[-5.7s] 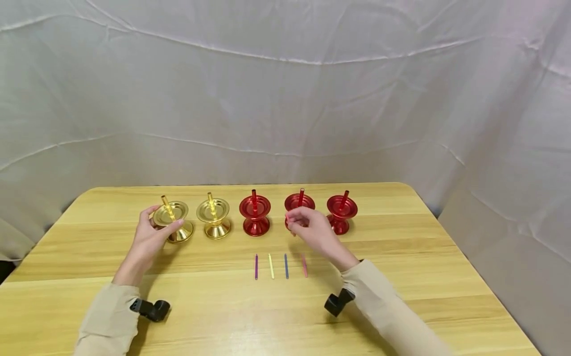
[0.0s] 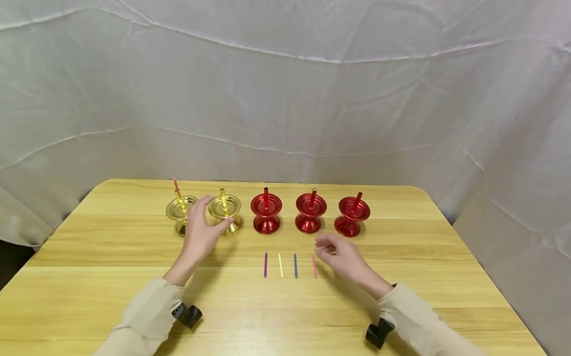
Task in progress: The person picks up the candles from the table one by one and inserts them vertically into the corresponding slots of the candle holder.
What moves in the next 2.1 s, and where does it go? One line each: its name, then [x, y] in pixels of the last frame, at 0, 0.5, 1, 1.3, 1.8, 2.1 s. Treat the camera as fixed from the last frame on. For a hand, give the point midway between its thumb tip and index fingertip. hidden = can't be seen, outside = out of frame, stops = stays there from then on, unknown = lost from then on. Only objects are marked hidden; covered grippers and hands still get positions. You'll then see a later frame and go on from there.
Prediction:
pink candle: [314, 266] [314, 266] [314, 260] [314, 259] [310, 254] [300, 233]
right hand: [318, 246] [318, 260] [314, 266] [314, 263] [308, 255] [301, 234]

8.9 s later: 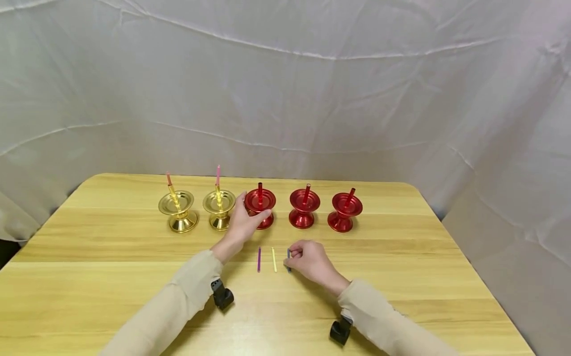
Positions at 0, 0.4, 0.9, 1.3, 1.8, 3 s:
blue candle: [289, 259] [288, 254] [287, 249] [286, 230] [277, 189] [261, 176]
right hand: [289, 259] [289, 257] [289, 252] [285, 228] [277, 188] [261, 174]

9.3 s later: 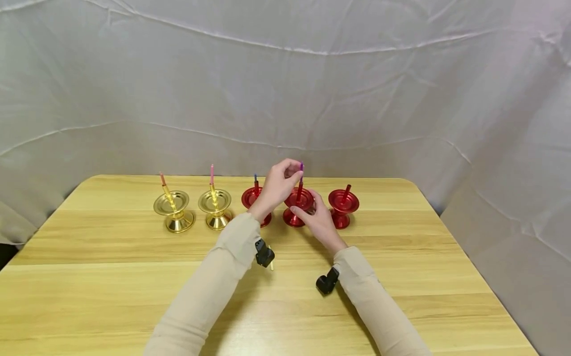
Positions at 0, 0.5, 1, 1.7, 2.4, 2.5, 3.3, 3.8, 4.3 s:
yellow candle: [272, 265] [272, 265] [272, 265] [272, 265] [272, 265] [272, 265] [270, 257] [277, 256] [281, 250]
left hand: [304, 170] [305, 171] [307, 173] [295, 189] [271, 235] [270, 240] [274, 257] [279, 256] [278, 252]
right hand: [302, 197] [302, 197] [302, 197] [308, 198] [336, 210] [344, 208] [354, 202] stops

